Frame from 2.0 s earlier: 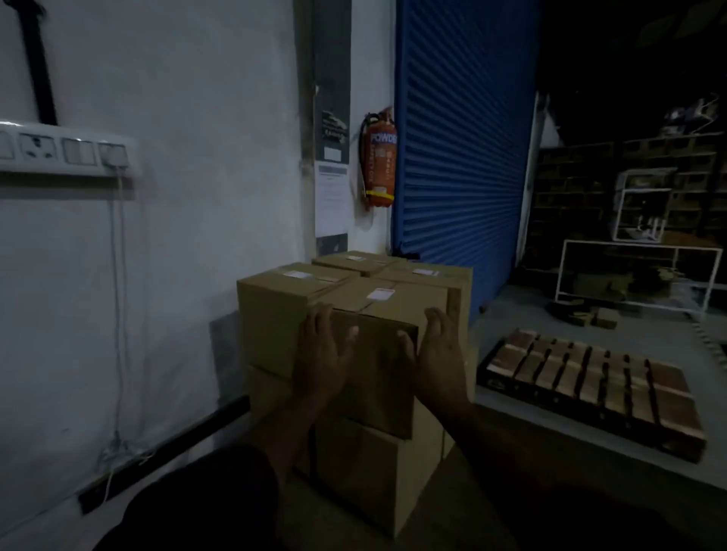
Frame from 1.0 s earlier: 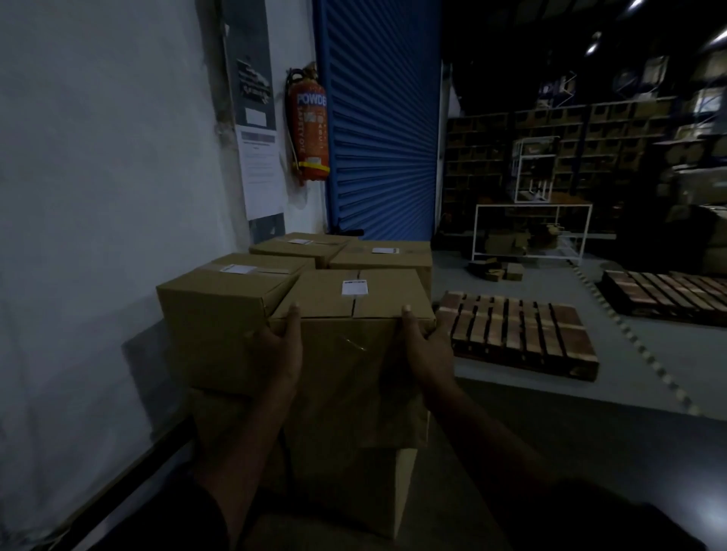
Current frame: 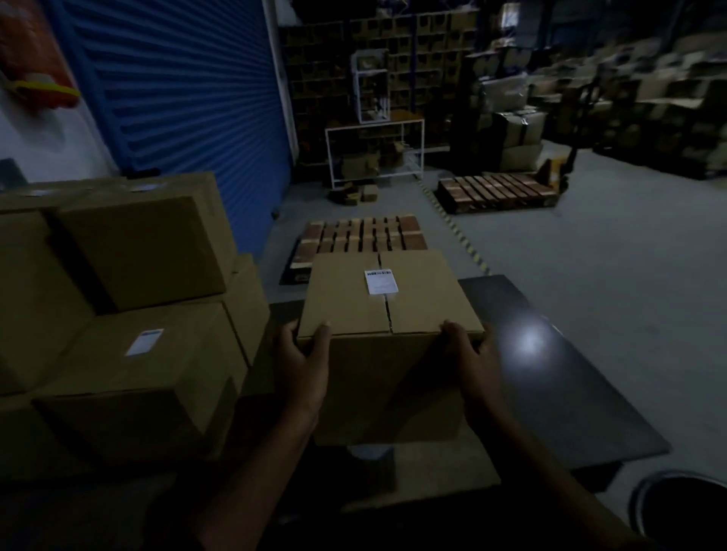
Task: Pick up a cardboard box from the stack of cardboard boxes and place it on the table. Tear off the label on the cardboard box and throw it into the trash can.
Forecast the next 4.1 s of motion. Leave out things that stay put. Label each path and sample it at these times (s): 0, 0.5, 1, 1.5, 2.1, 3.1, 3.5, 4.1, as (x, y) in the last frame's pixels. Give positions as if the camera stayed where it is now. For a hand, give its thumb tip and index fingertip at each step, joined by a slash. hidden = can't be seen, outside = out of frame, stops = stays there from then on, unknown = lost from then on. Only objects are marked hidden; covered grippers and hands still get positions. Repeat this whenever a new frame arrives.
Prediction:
brown cardboard box: (386, 339) (419, 349) (424, 337) (441, 336) (441, 332) (442, 339) (437, 343) (436, 345)
white barcode label: (381, 282) (421, 316) (430, 302) (439, 304) (438, 307) (440, 311) stops
left hand: (324, 317)/(305, 316) (374, 342)/(349, 327) (399, 316)/(364, 294) (427, 295)/(414, 280) (425, 299)/(416, 292) (429, 305)/(386, 282) (442, 301)/(404, 281) (444, 296)/(405, 287)
right hand: (451, 317)/(465, 314) (458, 357)/(484, 356) (445, 335)/(450, 329) (446, 318)/(445, 306) (453, 305)/(452, 293) (461, 310)/(460, 304) (457, 307)/(455, 303) (454, 304)/(453, 300)

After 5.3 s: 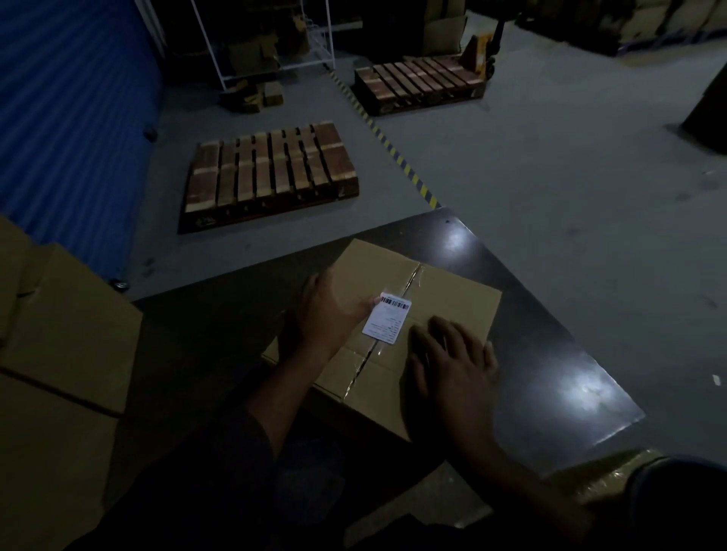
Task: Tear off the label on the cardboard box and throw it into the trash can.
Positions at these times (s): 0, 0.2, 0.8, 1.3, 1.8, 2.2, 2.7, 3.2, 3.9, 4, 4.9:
brown cardboard box: (383, 354) (380, 350) (398, 349) (396, 349) (395, 349) (397, 350) (395, 349) (397, 348) (397, 360) stops
left hand: (383, 292)/(333, 262) (364, 301)/(312, 272) (381, 289)/(325, 261) (370, 290)/(326, 265) (371, 289)/(326, 265) (371, 292)/(327, 266) (376, 298)/(328, 266) (376, 297)/(323, 262) (377, 315)/(320, 286) (385, 304)/(331, 276) (384, 300)/(341, 275)
right hand: (414, 353)/(416, 327) (413, 327)/(407, 307) (407, 304)/(403, 282) (399, 300)/(399, 288) (402, 299)/(401, 288) (392, 297)/(390, 284) (387, 298)/(379, 286) (393, 299)/(390, 287) (417, 310)/(410, 298) (405, 312)/(400, 299) (398, 311)/(393, 296)

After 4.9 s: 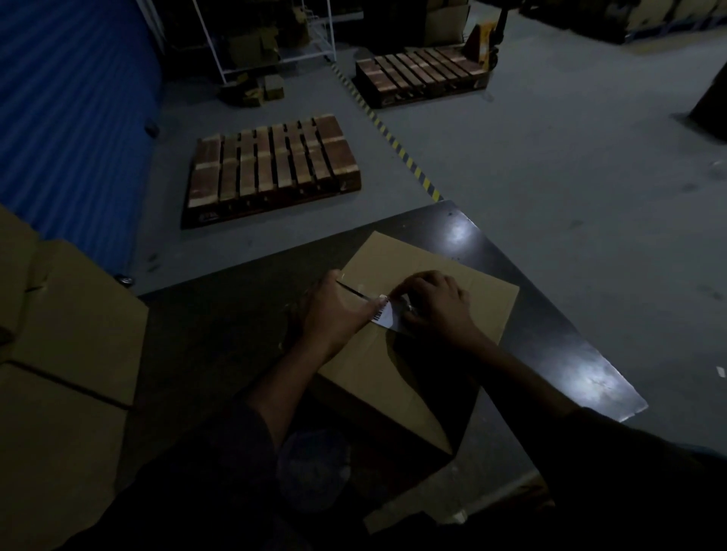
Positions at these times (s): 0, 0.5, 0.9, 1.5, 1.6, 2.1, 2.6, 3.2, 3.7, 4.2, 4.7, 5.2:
left hand: (388, 292)/(344, 268) (387, 294)/(344, 268) (387, 295)/(344, 268) (358, 304)/(304, 279) (350, 315)/(295, 289) (383, 302)/(329, 268) (383, 303)/(333, 274) (373, 297)/(321, 267) (376, 304)/(323, 250) (378, 312)/(314, 268) (378, 312)/(314, 267) (374, 324)/(313, 264)
right hand: (401, 303)/(396, 288) (399, 304)/(395, 292) (411, 312)/(407, 302) (425, 322)/(421, 305) (422, 317)/(416, 301) (401, 329)/(405, 300) (403, 325)/(405, 307) (418, 359)/(421, 323) (429, 353)/(421, 313) (411, 324)/(412, 313) (405, 320)/(407, 313) (400, 298)/(395, 292)

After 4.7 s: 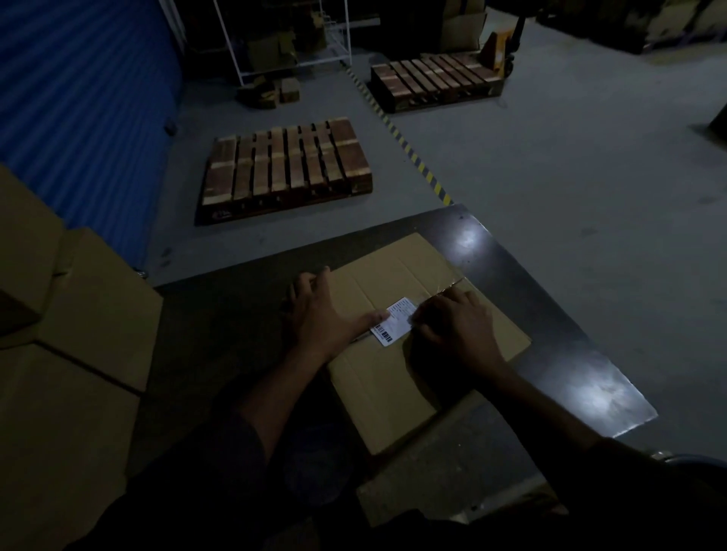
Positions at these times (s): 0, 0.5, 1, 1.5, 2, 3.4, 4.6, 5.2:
white barcode label: (394, 322) (396, 322) (397, 322) (396, 322) (397, 320) (396, 323) (650, 447) outside
left hand: (389, 308)/(326, 263) (385, 320)/(326, 260) (385, 320)/(326, 260) (385, 321)/(327, 260) (384, 319)/(327, 261) (360, 349)/(332, 264) (635, 456)/(612, 368) outside
right hand: (415, 317)/(417, 310) (411, 295)/(405, 290) (404, 286)/(409, 288) (412, 288)/(407, 291) (410, 273)/(411, 283) (410, 305)/(413, 310) (669, 474)/(680, 461) outside

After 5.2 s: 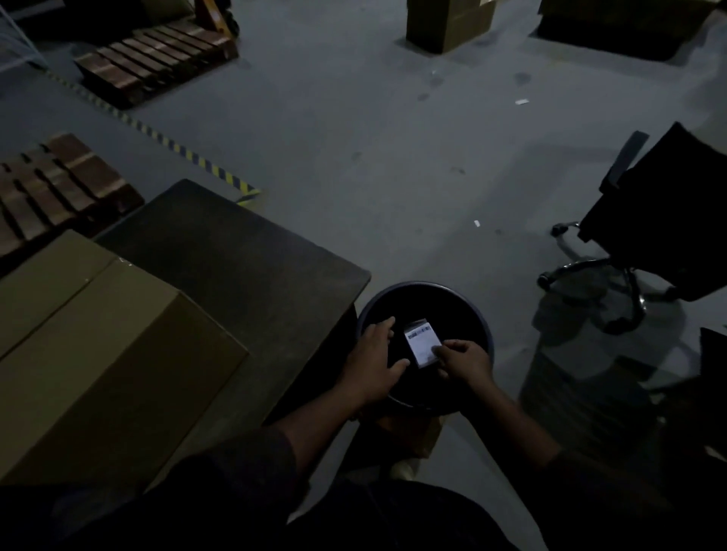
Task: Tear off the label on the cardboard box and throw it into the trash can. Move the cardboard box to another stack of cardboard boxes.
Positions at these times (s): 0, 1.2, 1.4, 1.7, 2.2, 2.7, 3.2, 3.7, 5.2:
brown cardboard box: (97, 358) (97, 358) (97, 358) (97, 358) (92, 308) (103, 245) (141, 179) (148, 185) hidden
left hand: (408, 357)/(391, 312) (22, 320)/outside (19, 352)/(35, 327) (19, 351)/(7, 325) (10, 308)/outside (13, 253)/outside (75, 167)/(34, 177) (91, 177)/(46, 159) unknown
right hand: (431, 347)/(438, 348) (25, 313)/(44, 303) (39, 361)/(40, 325) (62, 318)/(70, 285) (114, 272)/(130, 241) (141, 196)/(143, 190) (171, 118)/(177, 117) (178, 139)/(175, 121) outside

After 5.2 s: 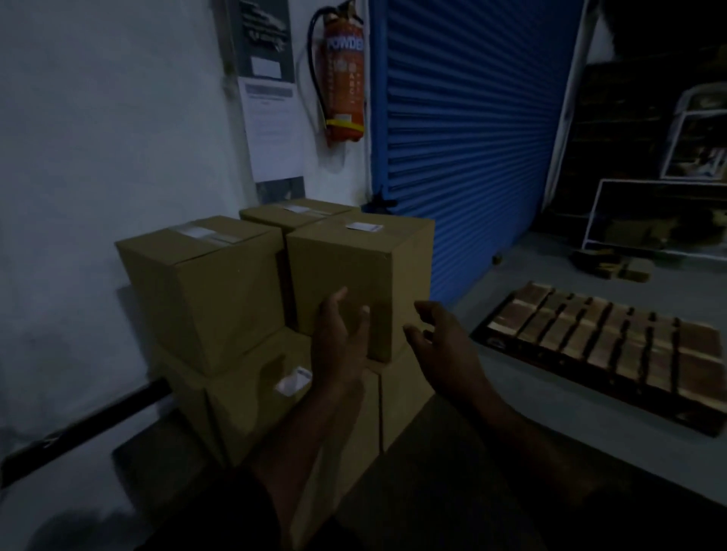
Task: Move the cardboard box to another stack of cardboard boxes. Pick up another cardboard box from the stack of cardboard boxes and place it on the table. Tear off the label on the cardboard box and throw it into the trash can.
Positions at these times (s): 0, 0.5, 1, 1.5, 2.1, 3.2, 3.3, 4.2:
brown cardboard box: (363, 282) (338, 273) (340, 277) (425, 318) outside outside outside outside
left hand: (365, 303)/(344, 284) (300, 241)/(285, 237) (303, 225)/(304, 239) (372, 261)/(369, 270) outside/(532, 532) outside outside outside
right hand: (406, 321)/(420, 298) (381, 258)/(396, 260) (389, 250)/(398, 253) (521, 301)/(549, 306) outside outside outside outside

